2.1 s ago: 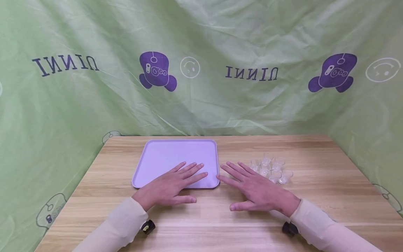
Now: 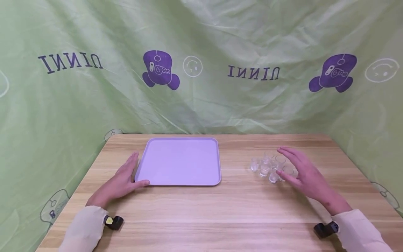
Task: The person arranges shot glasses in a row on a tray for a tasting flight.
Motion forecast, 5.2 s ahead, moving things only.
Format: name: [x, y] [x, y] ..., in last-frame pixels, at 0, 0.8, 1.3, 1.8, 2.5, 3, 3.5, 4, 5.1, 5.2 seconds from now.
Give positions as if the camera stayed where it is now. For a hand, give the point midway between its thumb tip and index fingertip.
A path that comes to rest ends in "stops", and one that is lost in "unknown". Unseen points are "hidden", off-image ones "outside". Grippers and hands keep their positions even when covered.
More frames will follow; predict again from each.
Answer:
clear shot glass: [285, 173] [285, 173] [285, 173] [286, 174] [287, 174] [294, 164] [278, 153] [249, 150] [190, 151] [186, 151]
right hand: [279, 162] [287, 166] [286, 168] [287, 174] [289, 173] [296, 163] [278, 152] [249, 149] [188, 151] [184, 151]

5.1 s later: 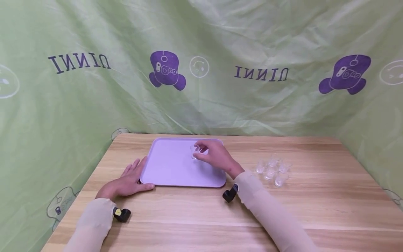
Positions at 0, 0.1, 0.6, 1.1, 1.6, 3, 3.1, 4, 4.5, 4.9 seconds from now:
clear shot glass: [195, 152] [191, 152] [172, 152] [163, 151] stops
right hand: [193, 152] [189, 152] [171, 151] [162, 150] [158, 154] [175, 150] [179, 150] [253, 145] [279, 149] [286, 152]

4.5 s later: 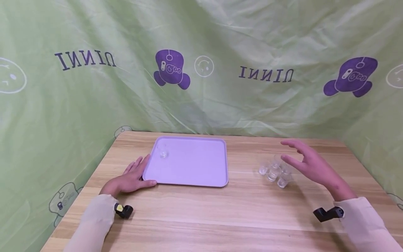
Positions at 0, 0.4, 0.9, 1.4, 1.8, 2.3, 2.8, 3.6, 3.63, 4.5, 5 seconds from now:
clear shot glass: [286, 169] [286, 169] [286, 169] [286, 169] [288, 168] [288, 168] [290, 167] [294, 156] [293, 155] [276, 148] [257, 146]
right hand: [283, 150] [289, 153] [291, 156] [289, 162] [288, 166] [288, 167] [291, 166] [294, 154] [294, 153] [275, 146] [257, 144]

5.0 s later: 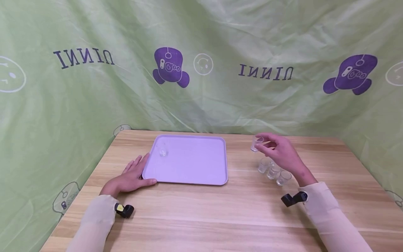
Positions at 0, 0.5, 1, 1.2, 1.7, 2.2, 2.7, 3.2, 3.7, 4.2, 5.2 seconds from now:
clear shot glass: [257, 144] [237, 145] [216, 147] [212, 147] [198, 150] [185, 151] [179, 151] [174, 150] stops
right hand: [256, 142] [235, 143] [215, 146] [209, 147] [195, 151] [183, 151] [177, 151] [174, 155] [172, 157] [172, 157] [176, 152]

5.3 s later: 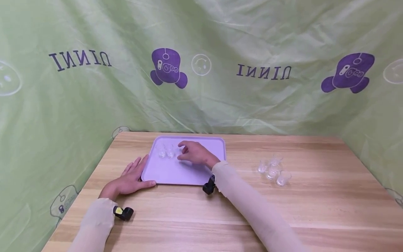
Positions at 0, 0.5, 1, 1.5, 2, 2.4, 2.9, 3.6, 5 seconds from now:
clear shot glass: [283, 178] [283, 178] [283, 178] [283, 178] [283, 178] [283, 178] [284, 178] [285, 179] [245, 163]
right hand: [177, 153] [193, 147] [215, 150] [252, 153] [280, 162] [285, 170] [282, 177] [283, 181] [244, 167]

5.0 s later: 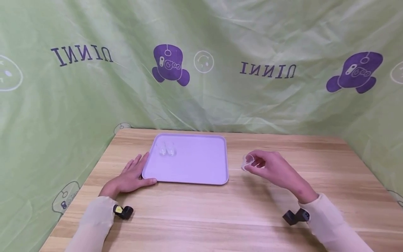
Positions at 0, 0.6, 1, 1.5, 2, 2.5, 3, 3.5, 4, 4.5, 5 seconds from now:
clear shot glass: [247, 162] [226, 158] [214, 155] [203, 153] [196, 153] [188, 151] [183, 149] stops
right hand: [245, 166] [225, 162] [213, 159] [203, 157] [194, 155] [187, 152] [182, 150] [178, 150] [178, 152] stops

